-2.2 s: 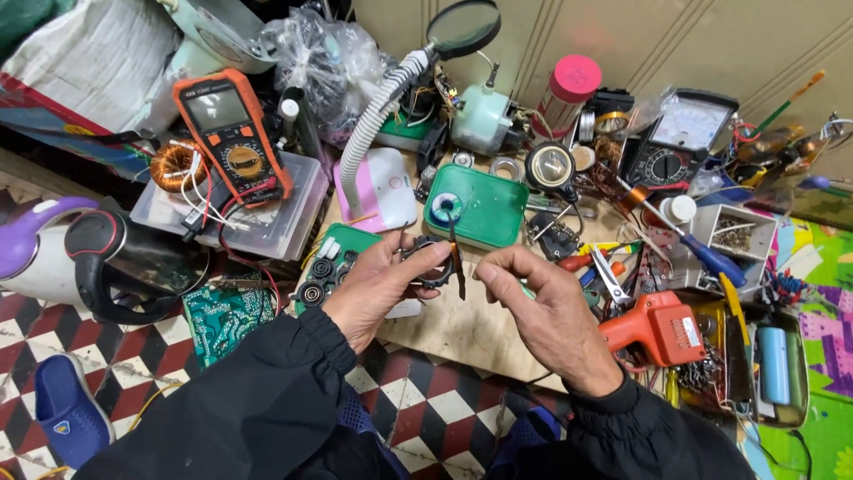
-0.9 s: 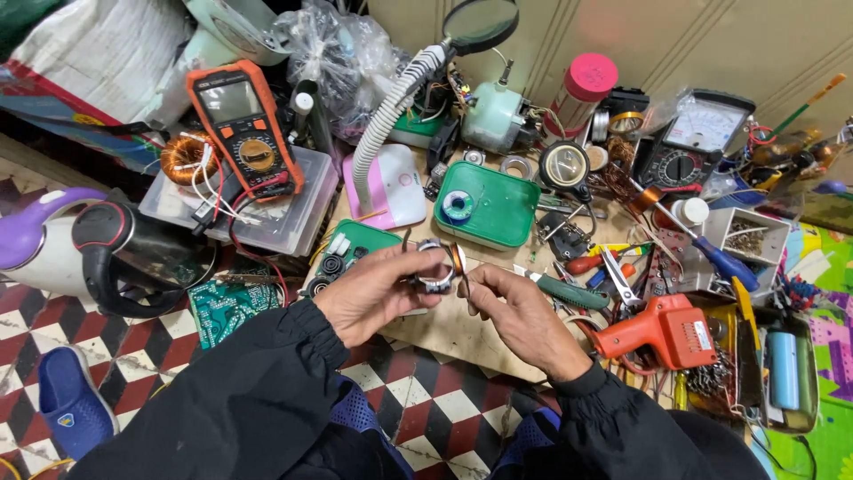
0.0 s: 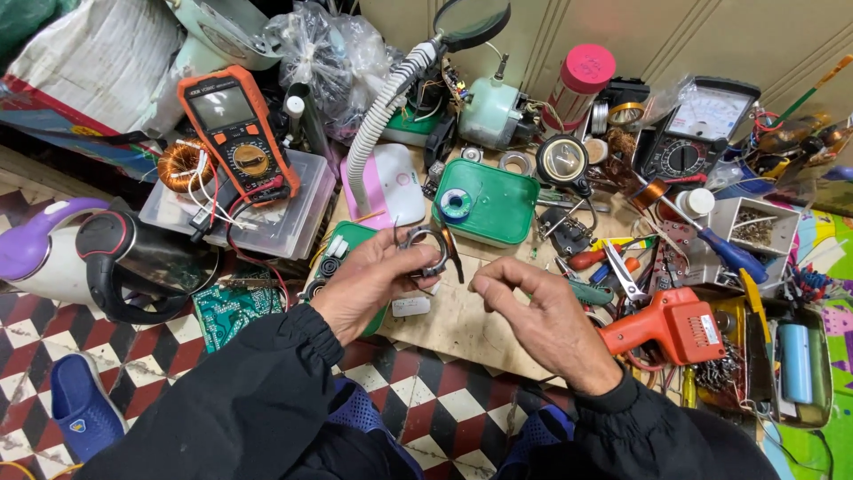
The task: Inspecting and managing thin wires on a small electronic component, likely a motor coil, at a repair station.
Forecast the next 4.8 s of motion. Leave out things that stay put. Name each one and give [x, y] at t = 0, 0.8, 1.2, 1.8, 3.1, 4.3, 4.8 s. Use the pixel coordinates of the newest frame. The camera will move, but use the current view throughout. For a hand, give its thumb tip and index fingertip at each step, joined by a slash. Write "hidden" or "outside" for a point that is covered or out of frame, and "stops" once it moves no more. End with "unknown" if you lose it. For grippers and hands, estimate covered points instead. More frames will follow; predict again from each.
black motor stator with copper coil: [428, 252] [461, 301] [427, 249] [425, 249] [415, 255] [430, 268] [461, 287]
left hand: [432, 249]/[427, 237] [462, 307]/[461, 278] [420, 244]/[425, 240] [424, 240]/[420, 234] [403, 242]/[420, 241] [440, 282]/[426, 249] [449, 317]/[461, 271]
right hand: [481, 283]/[470, 291] [506, 248]/[500, 260] [472, 285]/[464, 294] [477, 284]/[468, 290] [515, 264]/[516, 287] [503, 271]/[492, 276] [518, 267]/[504, 275]

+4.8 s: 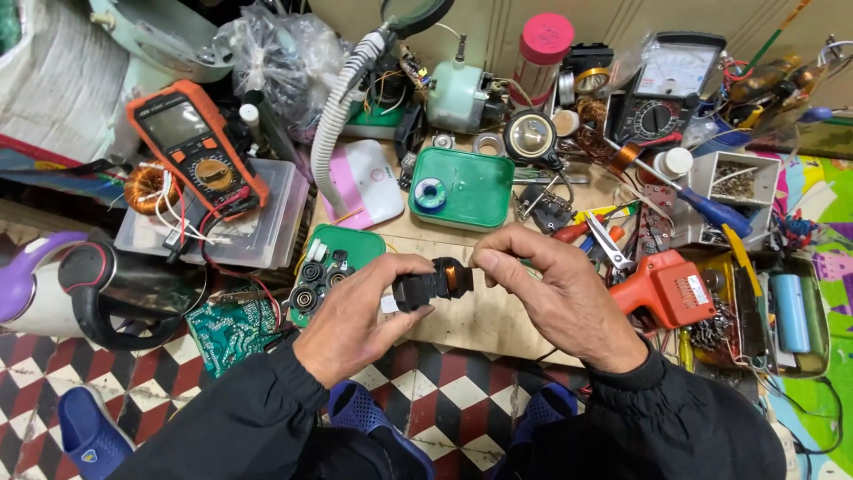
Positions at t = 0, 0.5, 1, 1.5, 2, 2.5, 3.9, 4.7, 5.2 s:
black motor stator with copper coil: [433, 283] [438, 294] [410, 263] [430, 296] [447, 317] [431, 296] [425, 300] [462, 339] [464, 344]
left hand: [425, 314]/[430, 267] [422, 328]/[432, 286] [417, 293]/[393, 251] [428, 327]/[421, 283] [433, 348]/[444, 309] [432, 327]/[427, 275] [417, 294]/[412, 285] [454, 328]/[456, 311] [456, 333]/[458, 316]
right hand: [483, 257]/[471, 266] [497, 254]/[487, 255] [484, 282]/[477, 288] [483, 258]/[477, 262] [485, 240]/[482, 245] [476, 263]/[482, 279] [458, 330]/[457, 341] [479, 284]/[478, 293] [486, 278]/[482, 282]

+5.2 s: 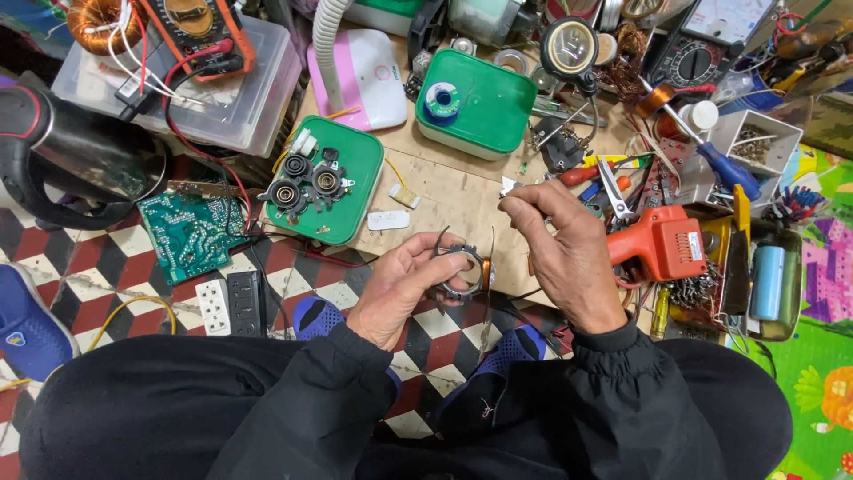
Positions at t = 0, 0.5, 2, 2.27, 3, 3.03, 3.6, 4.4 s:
black motor stator with copper coil: [462, 272] [467, 271] [437, 234] [431, 234] [423, 229] [423, 229] [464, 248] [485, 277]
left hand: [458, 259]/[458, 243] [468, 268]/[461, 243] [434, 233]/[419, 209] [421, 226]/[416, 215] [417, 221]/[407, 212] [419, 222]/[408, 213] [477, 273]/[459, 232] [491, 298]/[484, 257]
right hand: [508, 201]/[501, 207] [493, 204]/[487, 210] [482, 247]/[475, 257] [478, 250]/[473, 260] [474, 260]/[468, 273] [475, 259]/[469, 272] [501, 245]/[495, 257] [517, 213]/[511, 223]

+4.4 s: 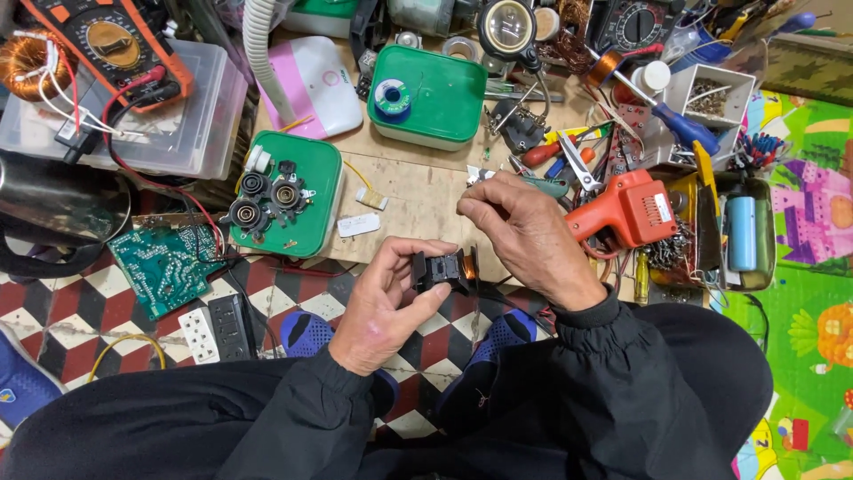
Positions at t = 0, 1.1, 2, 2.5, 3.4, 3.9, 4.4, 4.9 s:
black motor stator with copper coil: [444, 271] [384, 234] [422, 249] [445, 279] [386, 235] [411, 244] [446, 268] [441, 269]
left hand: [453, 290]/[442, 251] [373, 232]/[367, 222] [431, 264]/[409, 228] [446, 292]/[437, 249] [368, 230]/[371, 226] [417, 251]/[396, 227] [451, 287]/[437, 246] [445, 283]/[431, 242]
right hand: [465, 202]/[463, 213] [441, 255]/[441, 273] [453, 238]/[453, 248] [465, 218]/[462, 229] [440, 256]/[441, 271] [449, 246]/[450, 259] [463, 219]/[459, 228] [464, 218]/[460, 227]

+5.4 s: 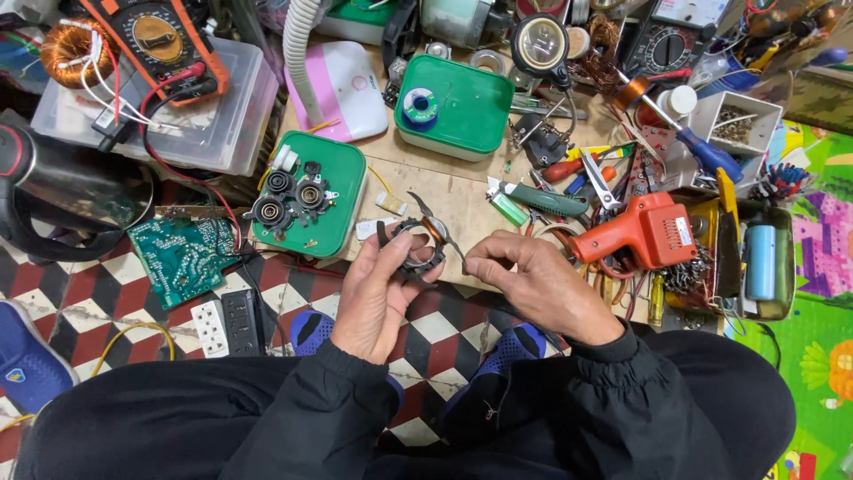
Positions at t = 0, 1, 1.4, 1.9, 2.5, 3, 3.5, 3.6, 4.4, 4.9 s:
black motor stator with copper coil: [418, 247] [444, 260] [468, 282] [456, 268] [425, 253] [420, 257] [420, 260] [420, 261] [425, 251] [412, 244]
left hand: [406, 240]/[405, 229] [460, 281]/[436, 243] [475, 304]/[466, 266] [455, 280]/[443, 246] [405, 247]/[435, 249] [405, 252]/[439, 260] [408, 256]/[441, 266] [409, 257]/[442, 266] [396, 240]/[420, 253] [403, 242]/[407, 239]
right hand: [471, 265]/[469, 281] [482, 257]/[478, 271] [495, 234]/[487, 243] [487, 245]/[484, 256] [472, 251]/[468, 267] [471, 256]/[464, 270] [468, 259]/[462, 273] [467, 258]/[462, 273] [461, 259]/[459, 272] [461, 263]/[459, 276]

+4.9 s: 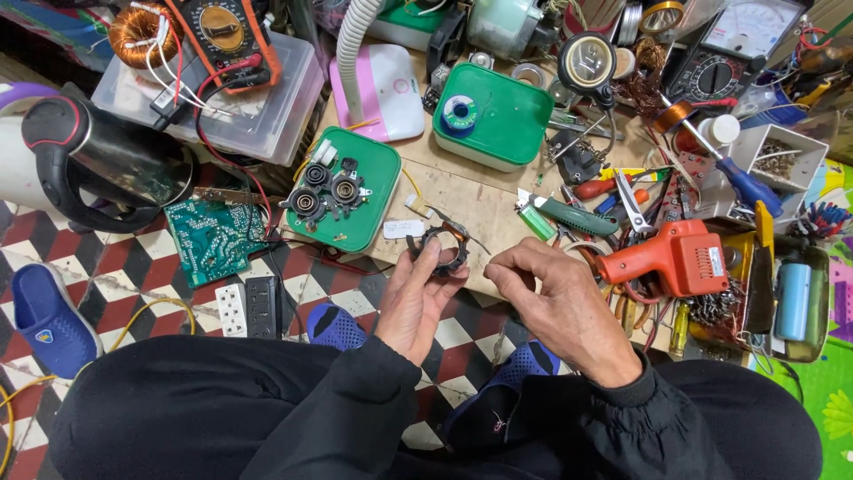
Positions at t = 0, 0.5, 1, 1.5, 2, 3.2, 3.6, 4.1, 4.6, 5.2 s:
black motor stator with copper coil: [441, 248] [449, 241] [450, 241] [451, 251] [480, 288] [464, 269] [446, 252] [458, 259] [490, 294] [492, 293]
left hand: [433, 246]/[436, 243] [435, 252]/[441, 221] [434, 251]/[449, 234] [443, 252]/[441, 242] [467, 274]/[473, 264] [445, 253]/[454, 244] [427, 242]/[434, 238] [451, 253]/[441, 239] [494, 294]/[484, 258] [487, 292]/[483, 257]
right hand: [494, 272]/[490, 285] [491, 292]/[490, 299] [487, 301]/[483, 304] [511, 279]/[506, 286] [518, 252]/[515, 253] [497, 271]/[494, 284] [488, 286]/[484, 304] [498, 275]/[494, 285] [517, 245]/[511, 257] [520, 249]/[517, 260]

